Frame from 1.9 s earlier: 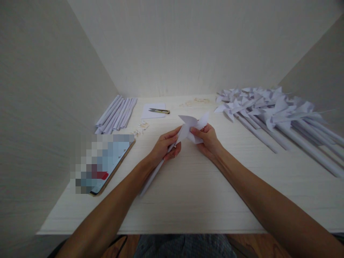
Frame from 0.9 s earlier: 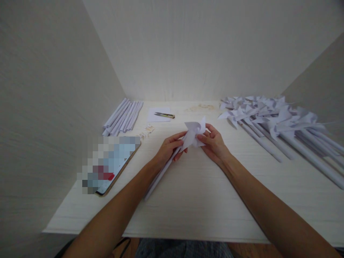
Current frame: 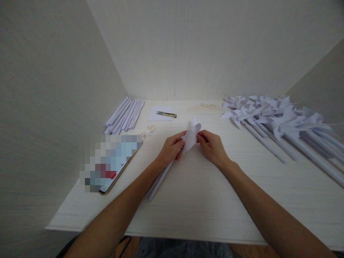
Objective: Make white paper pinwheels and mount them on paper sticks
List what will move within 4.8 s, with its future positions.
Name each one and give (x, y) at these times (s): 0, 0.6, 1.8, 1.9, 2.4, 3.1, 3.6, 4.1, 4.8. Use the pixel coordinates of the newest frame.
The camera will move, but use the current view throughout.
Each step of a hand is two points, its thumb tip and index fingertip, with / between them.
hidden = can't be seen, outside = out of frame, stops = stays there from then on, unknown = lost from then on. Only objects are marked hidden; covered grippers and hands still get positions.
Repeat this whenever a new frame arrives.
white paper pinwheel head: (191, 135) (192, 136) (192, 133) (191, 132) (189, 136) (190, 134) (193, 133) (196, 136) (205, 129)
rolled white paper stick: (167, 168) (166, 172) (167, 171) (167, 170) (169, 169) (169, 170) (168, 169) (168, 171) (148, 127)
left hand: (185, 142)/(189, 132) (185, 140)/(191, 132) (187, 138)/(192, 132) (186, 137)/(190, 132) (187, 136)/(188, 131) (186, 136)/(188, 131) (188, 136)/(191, 132) (191, 138)/(196, 135) (155, 102)/(158, 103)
right hand: (197, 137)/(195, 142) (195, 139)/(195, 146) (194, 137)/(194, 143) (196, 135)/(195, 143) (194, 135)/(195, 141) (194, 137)/(196, 138) (196, 136)/(197, 129) (197, 138)/(195, 134) (203, 132)/(202, 131)

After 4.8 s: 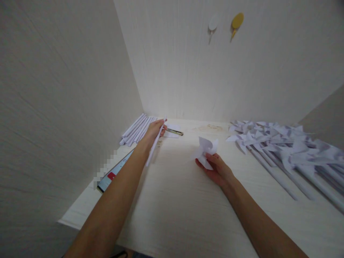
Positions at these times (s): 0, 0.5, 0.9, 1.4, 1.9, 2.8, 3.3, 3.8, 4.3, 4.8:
rolled white paper stick: hidden hidden hidden hidden (142, 114) (185, 179) (186, 192) (185, 194) (184, 194) (182, 192)
left hand: (165, 121)/(168, 122) (148, 124)/(148, 124) (142, 119)/(141, 120) (142, 121)/(142, 121) (147, 116)/(145, 115) (189, 151)/(190, 158) (197, 163)/(195, 163) (199, 165)/(194, 166) stops

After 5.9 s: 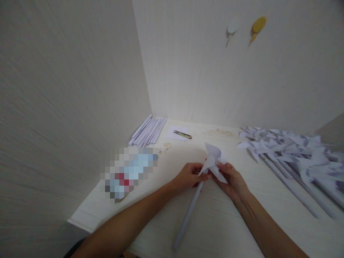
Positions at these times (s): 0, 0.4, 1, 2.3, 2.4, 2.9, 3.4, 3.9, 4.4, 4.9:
white paper pinwheel head: (213, 162) (214, 161) (194, 144) (288, 158) (296, 161) (303, 167) hidden hidden hidden hidden
rolled white paper stick: (193, 203) (197, 204) (201, 187) (328, 195) (338, 200) (341, 202) hidden hidden hidden hidden
left hand: (214, 177)/(210, 177) (216, 176)/(209, 176) (201, 156)/(200, 158) (200, 162)/(197, 160) (200, 162)/(198, 160) (200, 163)/(198, 161) (200, 162)/(198, 163) (195, 161)/(195, 164) (190, 161)/(193, 159) (187, 135)/(187, 139)
right hand: (215, 164)/(216, 164) (218, 162)/(216, 163) (229, 153)/(220, 155) (320, 203)/(323, 204) (331, 209)/(334, 211) (329, 211)/(329, 212) (343, 209)/outside (224, 178)/(225, 183) (204, 171)/(202, 173) (207, 167)/(206, 170)

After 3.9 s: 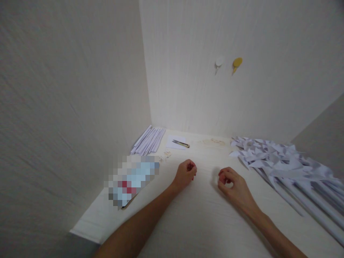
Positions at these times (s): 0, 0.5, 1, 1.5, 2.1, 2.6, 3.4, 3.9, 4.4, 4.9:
small metal thread snips: (181, 144) (181, 144) (184, 145) (187, 141) (200, 146) stops
white square paper sheet: (176, 143) (176, 143) (176, 143) (176, 143) (176, 143) (176, 143) (182, 143) stops
left hand: (195, 168)/(195, 170) (190, 167)/(193, 165) (186, 144)/(185, 148) (186, 144)/(187, 143) (197, 147)/(197, 146) (193, 145)/(190, 143) (184, 149)/(179, 147) (182, 143)/(180, 144) (180, 138)/(178, 139) (180, 140)/(178, 141)
right hand: (221, 182)/(222, 186) (203, 177)/(202, 179) (205, 172)/(205, 175) stops

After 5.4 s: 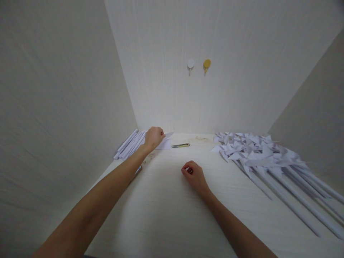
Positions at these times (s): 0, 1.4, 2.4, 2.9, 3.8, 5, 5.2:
white square paper sheet: (164, 138) (185, 160) (182, 157) (180, 162) stops
left hand: (163, 136)/(163, 137) (176, 172)/(177, 165) (174, 161)/(172, 164) (173, 159)/(170, 161) (171, 151)/(172, 153) stops
right hand: (184, 170)/(183, 172) (195, 162)/(198, 167) (195, 162)/(194, 164) (188, 163)/(188, 166) (180, 165)/(181, 170) (183, 162)/(183, 162) (182, 163)/(182, 163)

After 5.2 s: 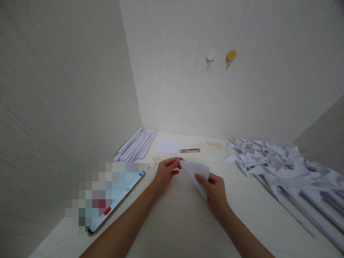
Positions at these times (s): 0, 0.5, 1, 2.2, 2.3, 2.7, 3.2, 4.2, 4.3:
white square paper sheet: (197, 175) (196, 174) (196, 175) (195, 173) (194, 175) (191, 173) (192, 185) (200, 189) (201, 189)
left hand: (182, 161)/(182, 160) (182, 160)/(182, 159) (182, 160)/(182, 160) (187, 164)/(187, 169) (186, 163)/(187, 169) (183, 160)/(182, 166) (190, 166)/(187, 173) (200, 188)/(196, 193) (199, 189)/(196, 194)
right hand: (195, 174)/(193, 173) (194, 175)/(193, 174) (194, 175)/(192, 173) (193, 174)/(192, 175) (191, 176)/(191, 175) (201, 169)/(201, 170) (194, 172)/(195, 178) (206, 166)/(204, 169) (207, 167)/(206, 169)

